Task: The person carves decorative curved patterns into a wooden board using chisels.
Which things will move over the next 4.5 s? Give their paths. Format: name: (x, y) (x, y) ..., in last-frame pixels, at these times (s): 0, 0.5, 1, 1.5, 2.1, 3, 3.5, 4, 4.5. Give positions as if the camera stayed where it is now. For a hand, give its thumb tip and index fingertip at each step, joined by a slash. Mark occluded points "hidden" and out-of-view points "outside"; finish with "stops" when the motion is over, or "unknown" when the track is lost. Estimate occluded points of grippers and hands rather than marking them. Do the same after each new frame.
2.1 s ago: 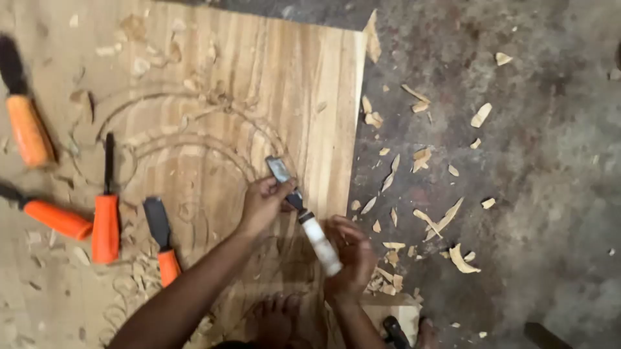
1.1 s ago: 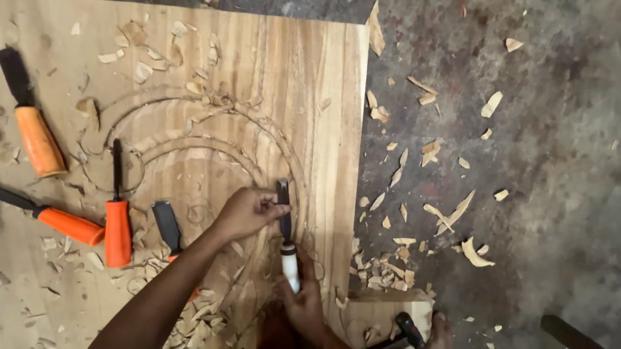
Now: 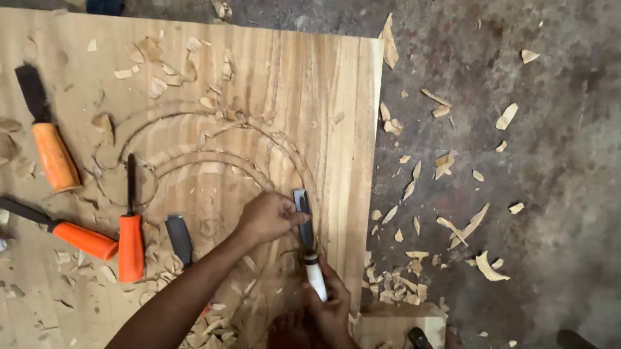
white-handled chisel: (309, 249) (296, 204) (313, 253) (310, 236) (365, 249) (307, 252) (309, 254) (307, 234) (316, 259)
left hand: (307, 218)/(293, 225) (280, 179)/(283, 185) (309, 225)/(294, 230) (303, 204)/(298, 212) (283, 183)/(272, 172) (307, 221)/(295, 229) (303, 219)/(294, 229) (300, 200)/(292, 212) (311, 233)/(299, 235)
right hand: (305, 287)/(318, 260) (301, 244)/(309, 213) (309, 291)/(319, 263) (312, 271)/(322, 242) (346, 284)/(367, 259) (304, 284)/(316, 256) (307, 292)/(318, 262) (310, 269)/(321, 240) (315, 291)/(326, 266)

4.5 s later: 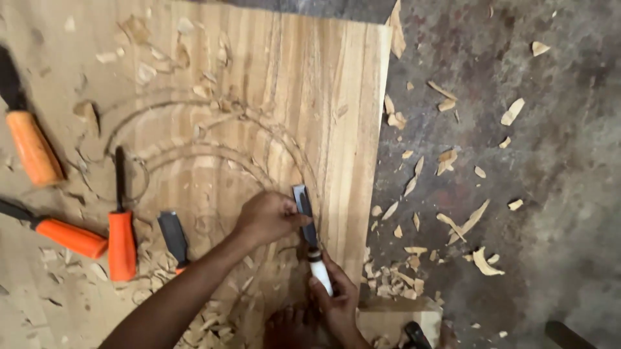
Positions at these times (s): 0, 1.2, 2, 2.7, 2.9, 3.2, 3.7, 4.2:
white-handled chisel: (312, 246) (311, 233) (303, 218) (302, 216) (342, 223) (314, 218) (305, 211) (297, 207)
left hand: (308, 222)/(295, 223) (307, 213)/(291, 219) (298, 193)/(291, 202) (296, 197)/(299, 199) (289, 168)/(284, 167) (290, 190)/(286, 185) (299, 189)/(293, 199) (289, 178)/(285, 186)
right hand: (312, 278)/(322, 252) (312, 266)/(321, 240) (310, 252)/(316, 226) (315, 251)/(326, 226) (336, 261)/(339, 236) (322, 254)/(328, 225) (313, 244)/(317, 220) (308, 236)/(314, 211)

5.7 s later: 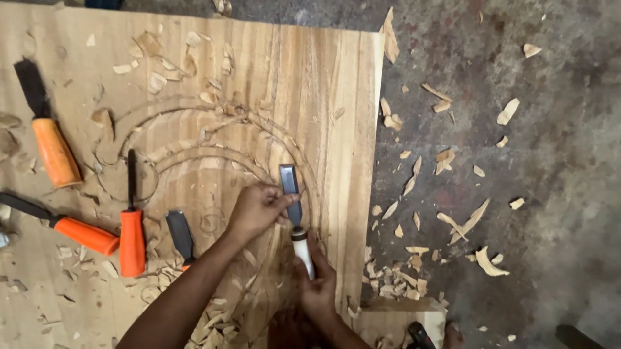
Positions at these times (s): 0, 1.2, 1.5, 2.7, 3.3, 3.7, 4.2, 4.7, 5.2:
white-handled chisel: (297, 227) (287, 215) (311, 227) (299, 210) (268, 181) (313, 225) (313, 226) (297, 190) (310, 216)
left hand: (296, 199)/(292, 209) (274, 192)/(274, 197) (305, 202)/(293, 214) (288, 184)/(288, 190) (251, 161)/(253, 167) (306, 206)/(293, 212) (305, 201)/(300, 206) (289, 175)/(288, 179) (305, 205)/(295, 211)
right hand: (298, 261)/(309, 239) (298, 251)/(303, 222) (318, 264)/(324, 239) (312, 240)/(315, 216) (293, 203)/(299, 179) (324, 260)/(327, 233) (322, 256)/(324, 231) (313, 227)/(315, 204) (323, 251)/(324, 227)

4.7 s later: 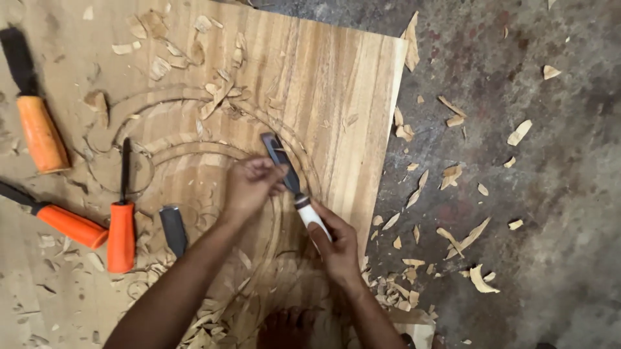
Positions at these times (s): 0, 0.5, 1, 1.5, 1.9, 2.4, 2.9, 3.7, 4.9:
white-handled chisel: (298, 194) (310, 221) (310, 217) (250, 161) (314, 220) (316, 215) (311, 211) (305, 196) (298, 243)
left hand: (291, 178)/(289, 182) (307, 211)/(296, 216) (306, 202)/(299, 204) (233, 142)/(235, 147) (306, 206)/(297, 207) (309, 199)/(302, 208) (304, 195)/(304, 199) (290, 174)/(293, 174) (302, 211)/(283, 213)
right hand: (313, 233)/(314, 208) (321, 256)/(322, 231) (321, 251)/(322, 226) (272, 193)/(269, 167) (329, 253)/(329, 228) (331, 246)/(330, 221) (331, 237)/(329, 213) (380, 245)/(363, 226) (296, 276)/(307, 252)

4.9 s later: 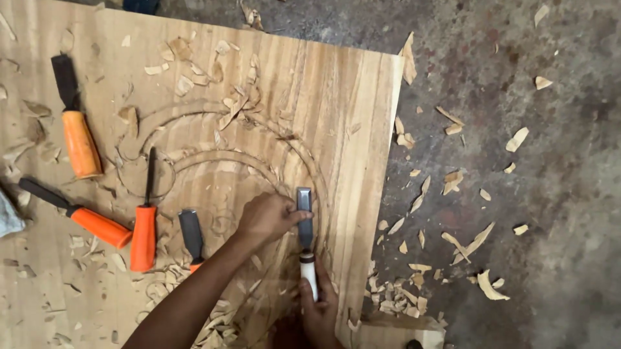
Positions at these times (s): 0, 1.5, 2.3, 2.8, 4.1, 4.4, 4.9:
white-handled chisel: (306, 249) (308, 241) (250, 167) (310, 237) (313, 266) (312, 253) (315, 259)
left hand: (310, 217)/(292, 219) (304, 211)/(292, 219) (225, 144)/(228, 151) (305, 212)/(295, 214) (313, 227)/(309, 230) (306, 212)/(305, 217) (306, 212)/(304, 218)
right hand: (303, 283)/(314, 260) (307, 274)/(318, 251) (274, 199)/(275, 176) (313, 273)/(324, 252) (331, 293)/(321, 268) (328, 278)/(316, 255) (333, 285)/(320, 260)

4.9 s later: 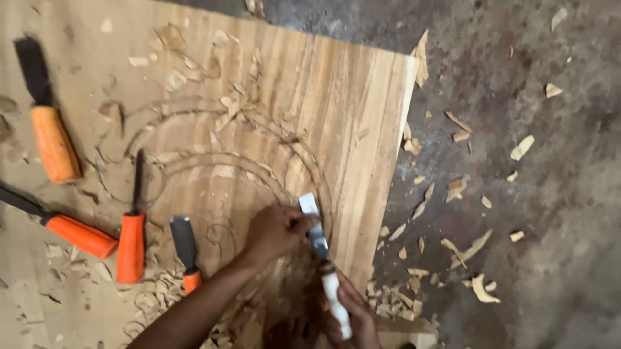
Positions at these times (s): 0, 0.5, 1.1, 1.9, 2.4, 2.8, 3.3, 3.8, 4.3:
white-handled chisel: (325, 265) (321, 260) (317, 251) (333, 258) (367, 251) (333, 281) (332, 272) (325, 244) (326, 256)
left hand: (314, 217)/(311, 223) (310, 213)/(307, 220) (305, 206)/(304, 215) (303, 224)/(305, 214) (304, 203)/(307, 169) (322, 244)/(314, 249) (322, 234)/(315, 244) (310, 211)/(311, 220) (314, 211)/(307, 222)
right hand: (345, 292)/(329, 264) (336, 284)/(321, 257) (333, 271)/(320, 247) (342, 286)/(335, 258) (372, 283)/(366, 260) (345, 307)/(340, 277) (345, 301)/(341, 272) (339, 277)/(332, 247) (338, 279)/(334, 249)

